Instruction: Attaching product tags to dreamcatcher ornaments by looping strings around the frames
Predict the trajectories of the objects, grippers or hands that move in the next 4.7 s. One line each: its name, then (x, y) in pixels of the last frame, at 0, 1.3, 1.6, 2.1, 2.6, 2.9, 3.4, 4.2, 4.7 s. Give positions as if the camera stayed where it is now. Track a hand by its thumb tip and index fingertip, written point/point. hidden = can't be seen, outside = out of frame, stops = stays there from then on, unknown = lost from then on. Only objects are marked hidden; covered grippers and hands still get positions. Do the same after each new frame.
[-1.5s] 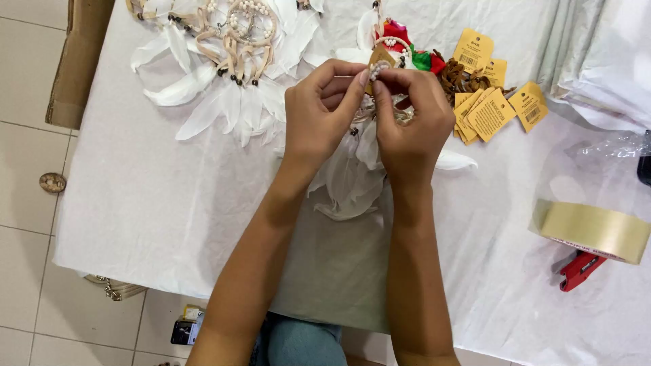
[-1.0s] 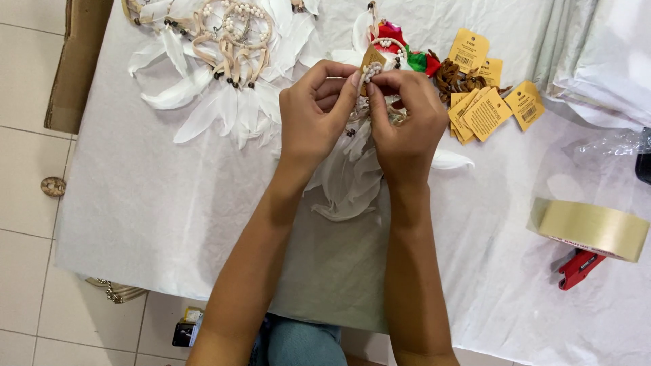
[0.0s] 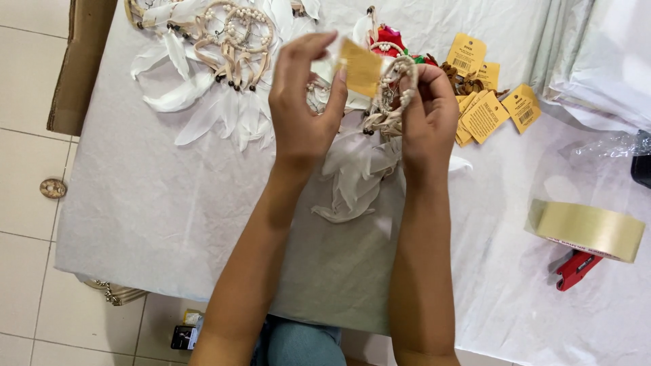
small dreamcatcher with white feathers: (381, 124) (366, 130) (366, 129) (364, 129) (359, 129) stops
yellow paper product tag: (360, 68) (335, 91) (339, 94) (336, 97) (338, 84) (339, 76) (325, 74) (371, 67) (381, 71)
left hand: (340, 69)/(333, 37) (364, 91)/(365, 89) (363, 91)/(364, 90) (357, 90)/(354, 91) (368, 87)/(350, 71) (373, 90)/(356, 70) (334, 77)/(310, 59) (366, 82)/(368, 69) (369, 89)/(379, 78)
right hand: (405, 78)/(403, 77) (374, 92)/(375, 88) (370, 98)/(374, 84) (380, 97)/(377, 86) (363, 93)/(367, 84) (364, 93)/(369, 84) (376, 82)/(377, 77) (378, 81)/(376, 73) (380, 84)/(379, 80)

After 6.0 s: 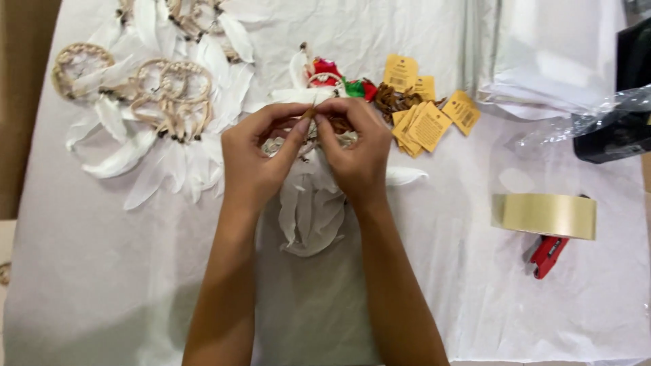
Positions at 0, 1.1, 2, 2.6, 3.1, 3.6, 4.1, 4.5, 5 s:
yellow paper product tag: (310, 111) (310, 110) (310, 105) (306, 102) (307, 104) (307, 108) (311, 107) (308, 105) (296, 111)
left hand: (310, 120)/(309, 104) (309, 120)/(308, 104) (304, 119)/(302, 105) (302, 118)/(300, 103) (303, 116)/(301, 102) (295, 118)/(305, 109) (301, 125)/(311, 115) (287, 117)/(302, 110) (291, 113)/(291, 106)
right hand: (314, 115)/(317, 110) (320, 111)/(320, 105) (312, 110)/(318, 102) (309, 110)/(311, 105) (310, 110)/(314, 105) (306, 114)/(320, 92) (311, 114)/(321, 101) (318, 111)/(326, 98) (319, 108)/(329, 97)

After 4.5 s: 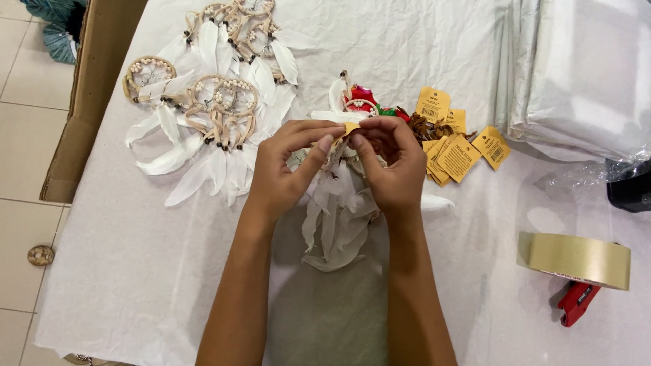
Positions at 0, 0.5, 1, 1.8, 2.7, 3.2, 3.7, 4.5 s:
yellow paper product tag: (349, 129) (337, 134) (330, 133) (329, 135) (325, 141) (332, 134) (343, 130) (335, 138)
left hand: (330, 139)/(344, 133) (332, 135)/(333, 129) (320, 125)/(305, 120) (314, 121)/(311, 120) (313, 124)/(321, 126) (329, 129)/(320, 110) (341, 132)/(330, 111) (328, 128)/(327, 114)
right hand: (356, 135)/(365, 124) (358, 133)/(367, 124) (355, 133)/(343, 128) (352, 139)/(344, 139) (349, 149)/(336, 146) (352, 143)/(344, 136) (354, 139)/(355, 130) (337, 148)/(340, 145)

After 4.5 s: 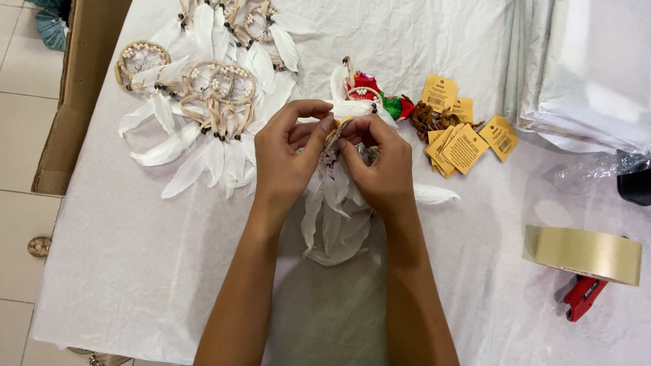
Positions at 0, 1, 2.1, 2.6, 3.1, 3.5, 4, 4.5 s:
left hand: (330, 119)/(329, 103) (328, 132)/(326, 100) (328, 131)/(324, 124) (328, 126)/(325, 123) (323, 130)/(323, 120) (325, 131)/(323, 119) (328, 131)/(328, 120) (329, 132)/(329, 120)
right hand: (339, 140)/(342, 136) (347, 141)/(335, 126) (369, 136)/(350, 126) (352, 132)/(350, 119) (340, 137)/(344, 132) (339, 137)/(343, 132) (332, 134)/(338, 127) (339, 130)/(341, 128)

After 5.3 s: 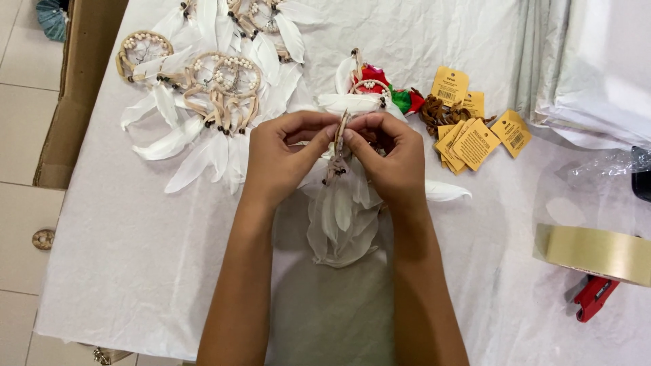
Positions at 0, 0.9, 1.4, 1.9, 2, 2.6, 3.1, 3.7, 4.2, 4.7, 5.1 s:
small dreamcatcher with white feathers: (337, 171) (341, 175) (340, 172) (340, 173) (339, 175) (343, 174) (340, 170) (338, 173) (336, 173) (337, 182) (337, 193)
yellow paper product tag: (341, 132) (340, 136) (345, 135) (344, 137) (341, 137) (347, 134) (343, 129) (343, 131) (341, 136) (336, 147) (335, 157)
left hand: (336, 128)/(336, 116) (333, 136)/(334, 125) (338, 136)/(345, 126) (338, 133)/(340, 126) (337, 133)/(339, 127) (341, 132)/(337, 131) (337, 131)/(338, 116) (340, 129)/(340, 115) (339, 127)/(340, 121) (329, 124)/(338, 124) (335, 147)/(337, 130)

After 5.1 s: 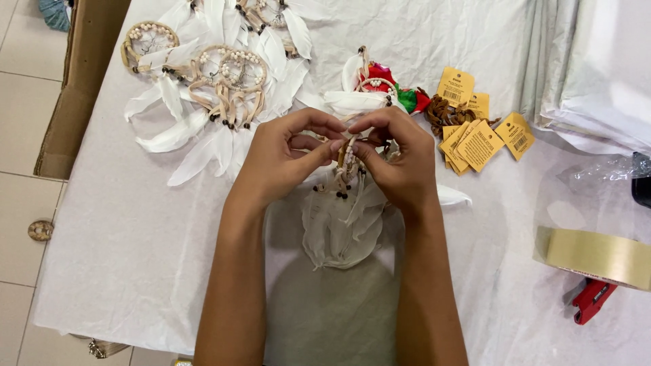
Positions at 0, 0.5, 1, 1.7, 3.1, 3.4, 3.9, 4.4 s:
small dreamcatcher with white feathers: (343, 190) (341, 197) (342, 193) (347, 184) (342, 180) (343, 181) (343, 178) (340, 175)
yellow paper product tag: (342, 155) (342, 163) (341, 160) (346, 146) (341, 147) (347, 150) (347, 146) (342, 138)
left hand: (342, 144)/(345, 127) (339, 159)/(341, 143) (337, 143)/(336, 130) (343, 127)/(338, 114) (332, 120)/(329, 111) (345, 125)/(340, 105) (355, 132)/(350, 118) (334, 112)/(334, 106)
right hand: (345, 139)/(350, 126) (340, 157)/(353, 129) (342, 147)/(351, 131) (368, 134)/(346, 111) (351, 134)/(347, 128) (347, 130)/(348, 125) (349, 125)/(354, 121) (363, 126)/(348, 109)

